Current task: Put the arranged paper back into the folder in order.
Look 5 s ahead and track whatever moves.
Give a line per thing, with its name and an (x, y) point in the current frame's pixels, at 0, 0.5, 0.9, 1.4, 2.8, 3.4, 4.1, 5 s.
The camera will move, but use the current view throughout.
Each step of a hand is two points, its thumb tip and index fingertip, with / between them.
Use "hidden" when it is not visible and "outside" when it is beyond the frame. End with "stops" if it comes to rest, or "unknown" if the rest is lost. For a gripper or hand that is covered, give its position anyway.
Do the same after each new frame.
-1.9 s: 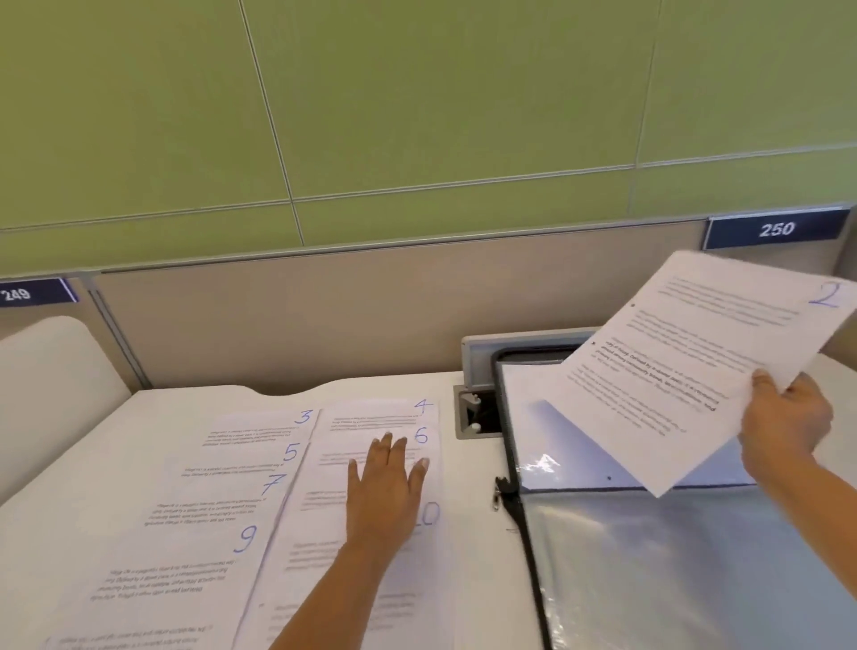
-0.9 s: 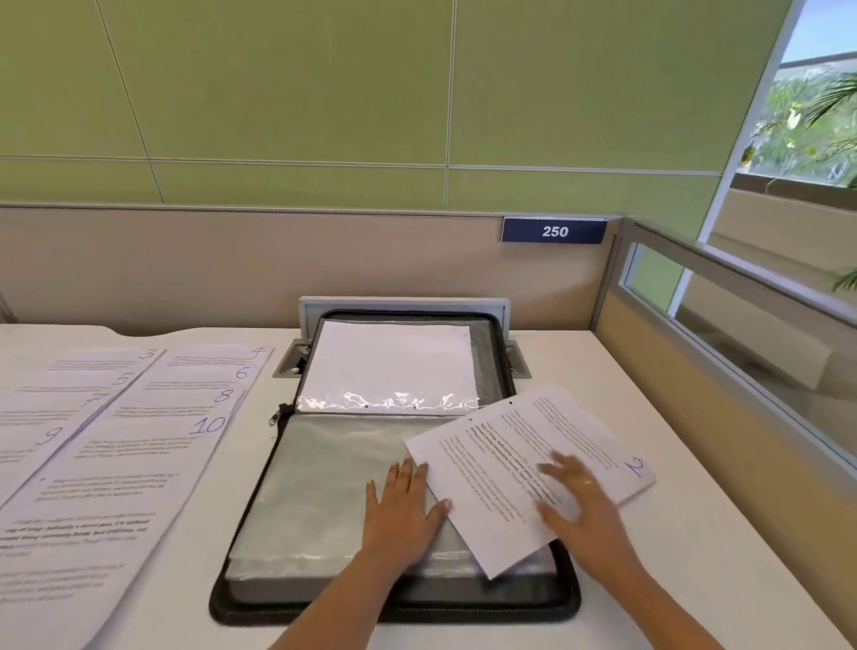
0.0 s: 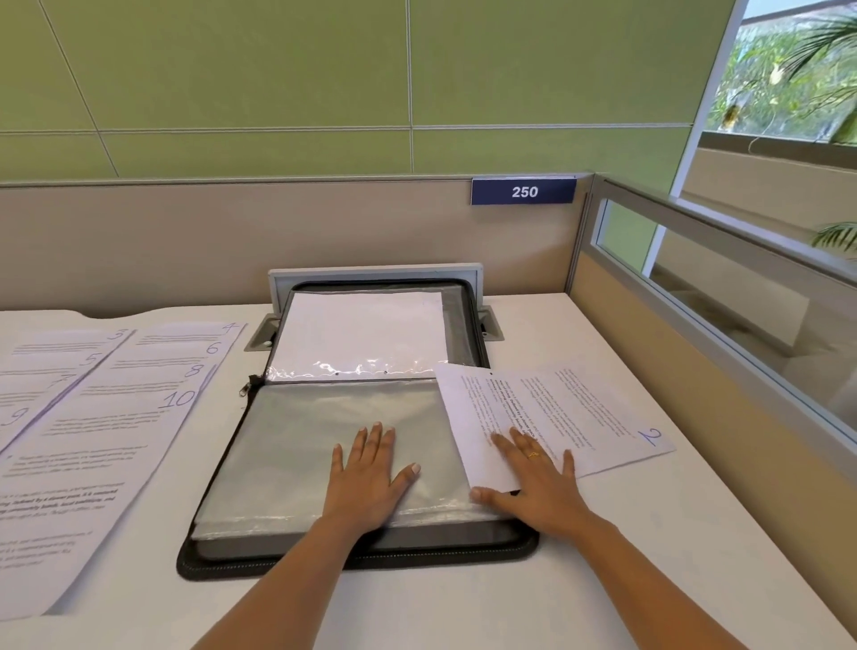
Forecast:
printed sheet numbered 2: (542, 422) (565, 420) (576, 417) (576, 416) (575, 433) (575, 440) (580, 448) (574, 437)
left hand: (415, 467)/(390, 420) (428, 462)/(394, 424) (478, 457)/(456, 419) (468, 448)/(464, 432) (448, 421)/(447, 427) (465, 404)/(457, 428) (491, 419)/(464, 433) (474, 407)/(469, 431)
right hand: (480, 493)/(491, 427) (519, 432)/(521, 431) (534, 434)/(536, 408) (533, 428)/(534, 404) (501, 435)/(486, 403) (491, 457)/(469, 461) (476, 449)/(462, 417) (472, 436)/(461, 404)

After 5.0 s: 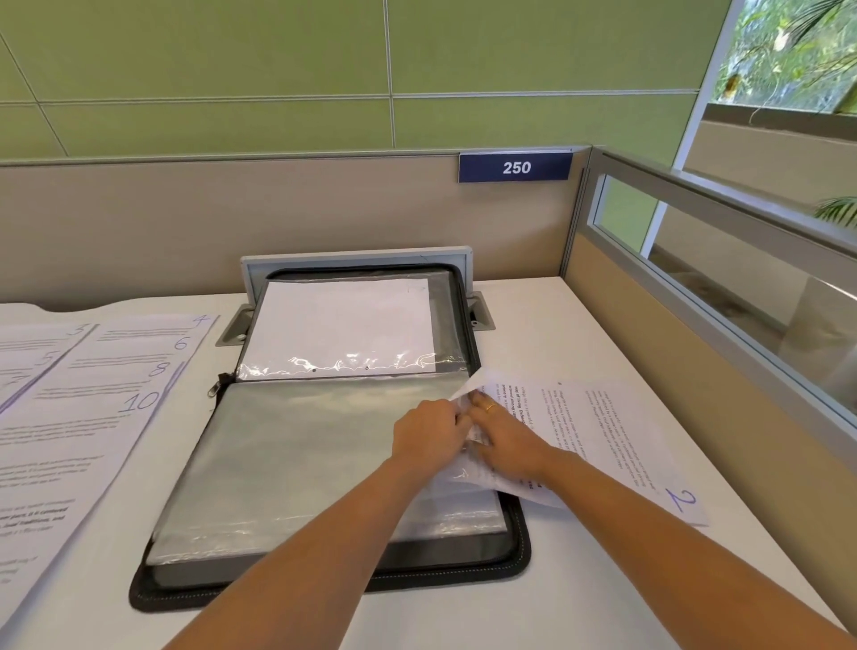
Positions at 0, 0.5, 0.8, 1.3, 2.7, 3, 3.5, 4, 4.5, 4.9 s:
printed sheet numbered 2: (569, 437) (545, 425) (530, 426) (518, 433) (491, 434) (474, 432) (458, 434) (453, 439) (411, 440) (362, 441)
left hand: (460, 407)/(455, 433) (458, 391)/(452, 419) (354, 414)/(347, 408) (342, 434)/(326, 404) (328, 434)/(313, 411) (325, 435)/(312, 409) (376, 435)/(357, 406) (381, 452)/(366, 415) stops
right hand: (459, 437)/(447, 402) (442, 451)/(440, 452) (429, 445)/(416, 396) (386, 446)/(404, 386) (406, 490)/(383, 430) (408, 470)/(386, 427) (417, 478)/(395, 425) (540, 419)/(556, 402) (523, 415)/(525, 400) (469, 402)/(469, 406)

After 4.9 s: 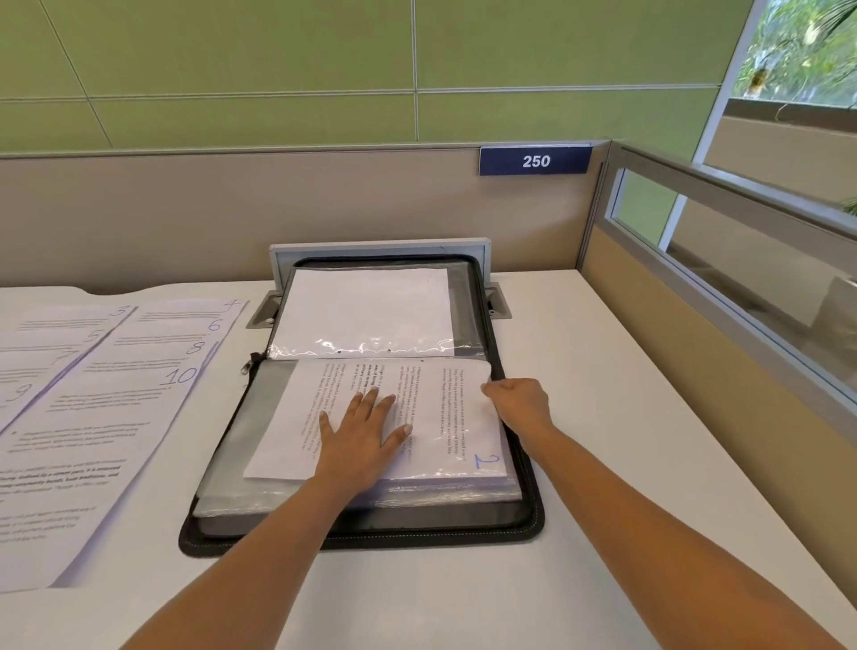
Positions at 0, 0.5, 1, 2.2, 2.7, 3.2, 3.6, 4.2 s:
printed sheet numbered 2: (386, 417) (374, 418) (376, 416) (376, 411) (351, 409) (349, 409) (344, 401) (334, 366)
clear plastic sleeve: (364, 429) (367, 427) (366, 423) (367, 416) (367, 409) (367, 409) (364, 400) (350, 364)
left hand: (404, 422)/(391, 390) (404, 427)/(391, 396) (398, 416)/(385, 392) (434, 465)/(435, 437) (458, 439)/(452, 440) (458, 432)/(454, 432) (449, 374)/(449, 377) (350, 420)/(357, 402)
right hand: (487, 383)/(487, 387) (493, 385)/(488, 387) (471, 406)/(480, 391) (475, 399)/(473, 385) (455, 402)/(461, 390) (482, 389)/(481, 385) (469, 431)/(457, 429) (411, 392)/(407, 387)

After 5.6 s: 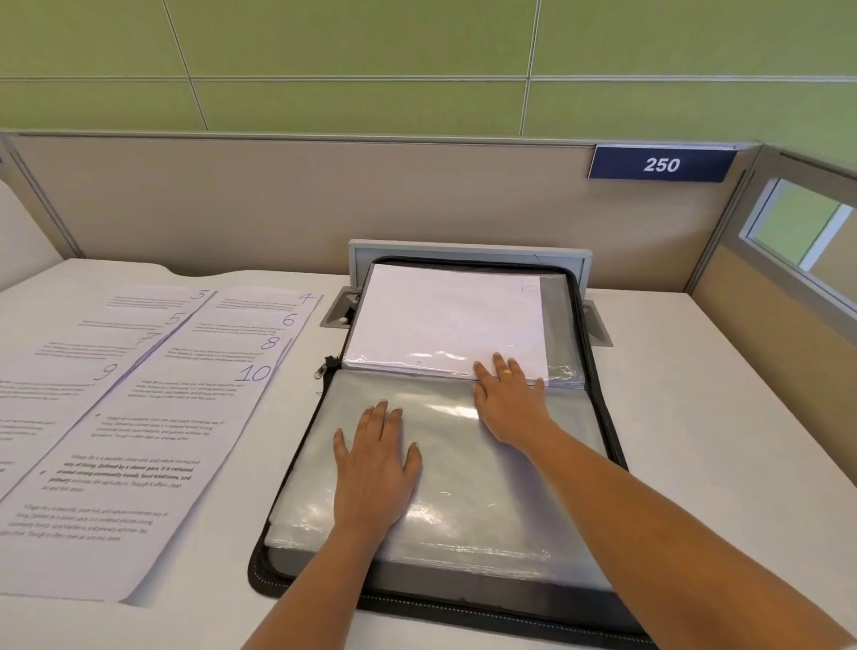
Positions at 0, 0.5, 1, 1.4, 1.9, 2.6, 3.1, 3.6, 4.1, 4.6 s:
printed sheet numbered 3: (161, 298) (161, 298) (161, 298) (161, 298) (161, 298) (155, 299) (149, 296) (159, 280) (220, 245) (350, 267)
left hand: (413, 446)/(398, 426) (415, 445)/(401, 407) (303, 417)/(302, 390) (106, 375)/(97, 361) (100, 344)/(98, 329) (112, 349)/(107, 330) (111, 349)/(107, 330) (107, 347)/(102, 330) (105, 345)/(94, 326) (197, 333)/(191, 304)
right hand: (477, 382)/(477, 359) (472, 434)/(483, 398) (364, 425)/(380, 402) (199, 363)/(204, 356) (163, 321)/(183, 306) (176, 299)/(194, 300) (171, 291)/(181, 300) (189, 271)/(187, 275) (261, 203)/(246, 204) (416, 234)/(414, 234)

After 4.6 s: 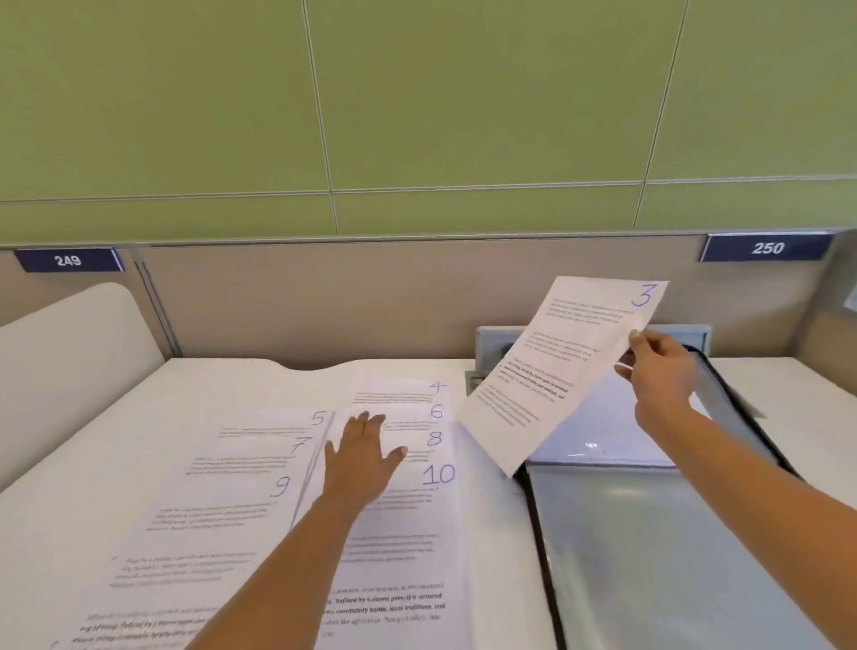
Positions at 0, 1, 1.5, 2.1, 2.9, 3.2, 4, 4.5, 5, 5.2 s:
printed sheet numbered 3: (560, 365) outside outside outside outside outside outside outside outside outside
clear plastic sleeve: (663, 563) (663, 563) (663, 563) (663, 563) (589, 542) (606, 548) (642, 559) (672, 572) (675, 574) (687, 577)
left hand: (401, 440)/(379, 409) (741, 595)/(686, 545) (731, 613)/(683, 553) (744, 601)/(694, 555) outside (856, 574)/(844, 573) outside outside outside/(839, 553) outside/(847, 547)
right hand: (639, 333)/(634, 333) outside (827, 639)/(790, 566) outside outside outside outside outside/(828, 537) outside/(807, 567) outside/(821, 578)

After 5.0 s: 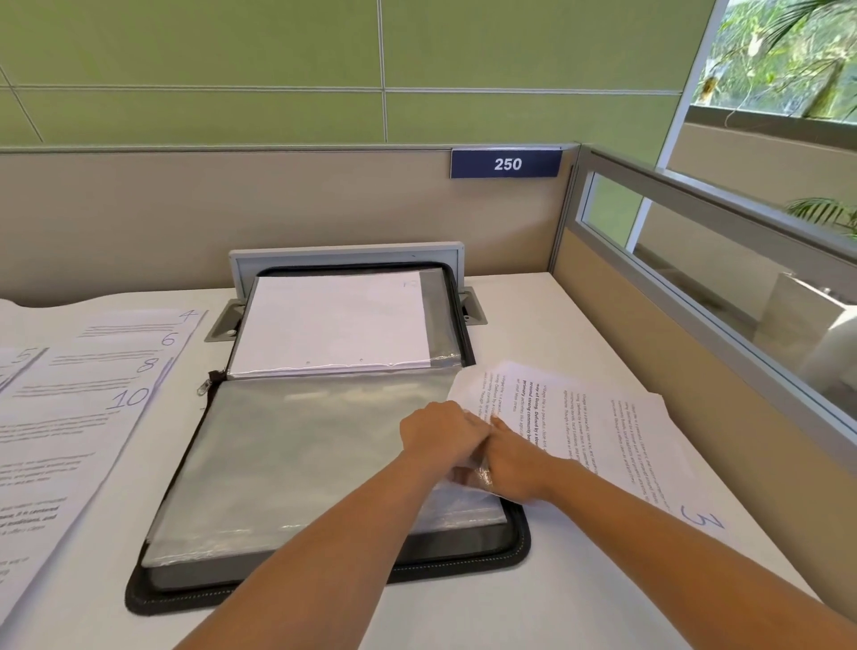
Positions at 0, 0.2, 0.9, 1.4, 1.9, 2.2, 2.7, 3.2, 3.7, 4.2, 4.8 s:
printed sheet numbered 3: (578, 440) (572, 437) (536, 429) (496, 433) (468, 433) (452, 435) (431, 436) (404, 440) (410, 438) (373, 437) (357, 437)
left hand: (475, 410)/(454, 424) (476, 413)/(460, 419) (371, 412)/(362, 402) (358, 446)/(353, 402) (363, 444)/(354, 401) (364, 447)/(357, 403) (371, 438)/(357, 402) (374, 450)/(364, 406) (377, 441)/(366, 407) (378, 442)/(367, 406) (379, 433)/(364, 403)
right hand: (446, 474)/(433, 439) (444, 477)/(433, 446) (469, 461)/(445, 418) (424, 471)/(400, 426) (421, 484)/(395, 428) (401, 475)/(379, 427) (421, 477)/(391, 433) (429, 459)/(409, 422) (505, 416)/(508, 410) (465, 408)/(476, 400) (445, 421)/(453, 412)

